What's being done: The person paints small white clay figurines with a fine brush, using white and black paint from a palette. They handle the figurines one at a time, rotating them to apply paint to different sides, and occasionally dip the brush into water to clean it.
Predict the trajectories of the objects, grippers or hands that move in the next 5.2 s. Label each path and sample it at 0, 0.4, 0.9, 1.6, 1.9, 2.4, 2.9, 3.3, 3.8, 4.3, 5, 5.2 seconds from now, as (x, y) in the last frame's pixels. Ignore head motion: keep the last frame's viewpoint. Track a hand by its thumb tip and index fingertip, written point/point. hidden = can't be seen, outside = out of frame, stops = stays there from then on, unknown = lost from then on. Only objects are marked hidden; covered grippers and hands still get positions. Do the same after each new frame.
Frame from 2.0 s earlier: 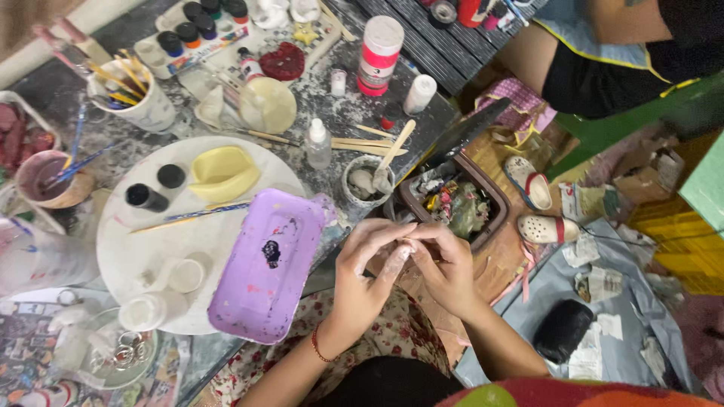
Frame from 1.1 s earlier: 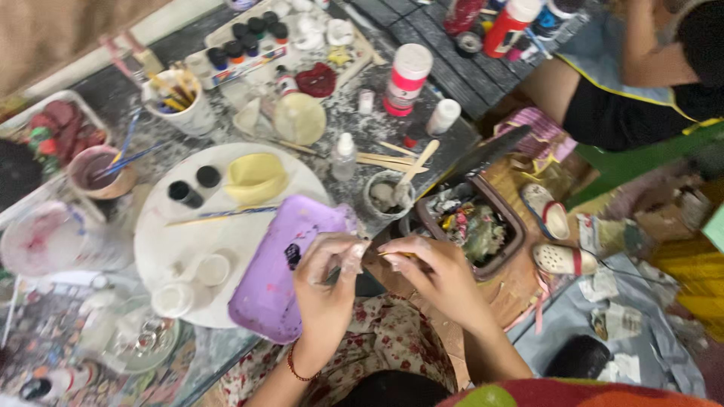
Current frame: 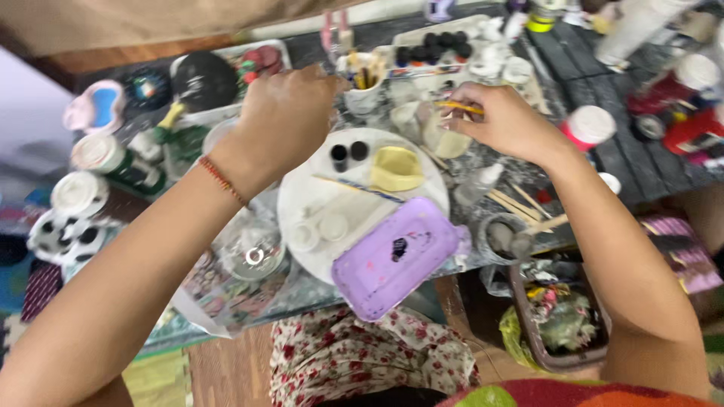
yellow paintbrush: (462, 107) (369, 137) (387, 120) (433, 157) (457, 177) (475, 188) (669, 122) outside (610, 123) (418, 213) (419, 267) (409, 267)
small black paint pot: (339, 157) (339, 157) (347, 159) (396, 167) (426, 162) (456, 177) hidden hidden hidden hidden hidden hidden
black paint pot cap: (359, 150) (359, 150) (356, 146) (416, 168) (451, 163) (477, 172) hidden hidden hidden hidden hidden hidden
small white paint bottle: (303, 235) (303, 235) (303, 235) (303, 235) (303, 235) (303, 235) hidden hidden hidden (319, 226) (344, 243) (353, 244)
left hand: (324, 108)/(337, 92) (346, 168)/(339, 138) (366, 169)/(348, 136) (413, 187)/(423, 155) (419, 186)/(430, 159) (449, 209)/(442, 178) (466, 219)/(462, 198) (477, 169)/(479, 161) (452, 160)/(465, 150) (353, 236)/(316, 187) (360, 252)/(346, 225) (364, 257)/(354, 226)
right hand: (445, 125)/(447, 108) (375, 168)/(375, 135) (380, 148)/(370, 129) (432, 173)/(446, 149) (441, 180)/(451, 152) (455, 193)/(468, 170) (596, 168)/(600, 148) outside (619, 164)/(613, 165) (429, 213)/(399, 199) (403, 262)/(409, 253) (398, 266)/(409, 257)

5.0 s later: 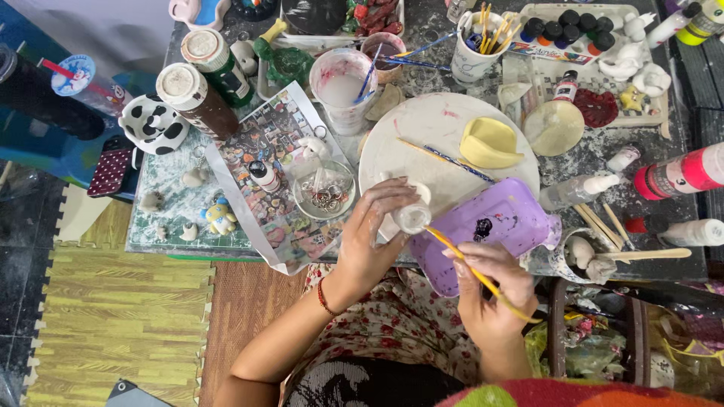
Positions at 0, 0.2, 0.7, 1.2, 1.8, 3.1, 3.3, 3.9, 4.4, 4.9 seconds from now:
yellow paintbrush: (475, 271) (465, 269) (453, 263) (465, 258) (517, 270) (479, 269) (480, 270) (477, 271) (496, 265) (508, 257)
small white paint bottle: (405, 219) (415, 224) (417, 228) (417, 228) (405, 214) (388, 207) (387, 207) (386, 209) (384, 200) (386, 206)
left hand: (411, 230)/(411, 199) (413, 237)/(420, 204) (411, 238)/(425, 209) (409, 236)/(423, 207) (417, 228)/(409, 192) (403, 222)/(385, 181) (401, 222)/(383, 180) (402, 224)/(383, 184) (395, 215)/(379, 176) (399, 215)/(381, 176)
right hand: (457, 260)/(471, 254) (452, 262)/(471, 259) (436, 252)/(452, 246) (445, 247)/(459, 244) (521, 267)/(536, 267) (481, 272)/(493, 272) (479, 275)/(492, 274) (474, 277)/(486, 275) (502, 268)/(515, 271) (512, 258)/(529, 267)

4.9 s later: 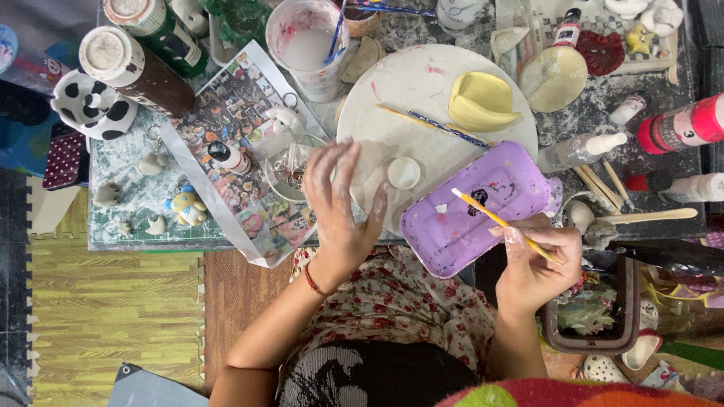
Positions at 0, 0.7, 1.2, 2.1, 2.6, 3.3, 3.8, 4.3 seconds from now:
yellow paintbrush: (506, 225) (499, 192) (458, 126) (410, 84) (226, 60) (137, 74) (267, 134) (291, 76)
small white paint bottle: (364, 179) (361, 156) (370, 158) (374, 178) (240, 179) (145, 173) (102, 167) (102, 167)
white bottle cap: (404, 173) (404, 173) (399, 175) (387, 172) (231, 166) (134, 166) (82, 162) (82, 162)
left hand: (381, 186)/(354, 144) (384, 175)/(325, 100) (385, 176)/(358, 137) (388, 210)/(381, 150) (281, 192)/(229, 157) (169, 180)/(123, 168) (267, 179)/(286, 157) (293, 107)/(304, 97)
right hand: (510, 227)/(529, 235) (511, 209)/(515, 198) (404, 194)/(429, 163) (414, 192)/(409, 146) (259, 183)/(259, 132) (194, 169)/(177, 134) (296, 214)/(290, 182) outside

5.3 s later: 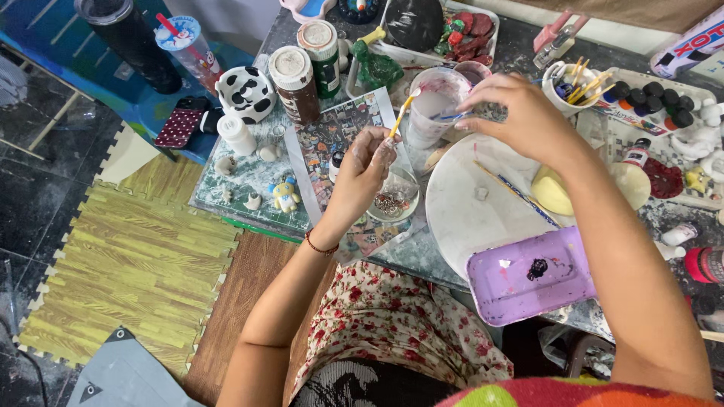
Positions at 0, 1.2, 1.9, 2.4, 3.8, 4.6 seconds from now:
yellow paintbrush: (399, 119) (409, 125) (420, 127) (448, 203) (451, 249) (445, 243)
blue fine paintbrush: (455, 115) (461, 110) (503, 103) (595, 241) (522, 298) (522, 299)
left hand: (390, 144)/(397, 142) (398, 150)/(402, 146) (406, 154)/(407, 148) (426, 213)/(428, 206) (430, 256)/(423, 249) (425, 253)/(429, 238)
right hand: (461, 125)/(462, 107) (486, 107)/(477, 101) (557, 91)/(546, 97) (651, 264)/(655, 278) (540, 319)/(533, 309) (548, 316)/(534, 312)

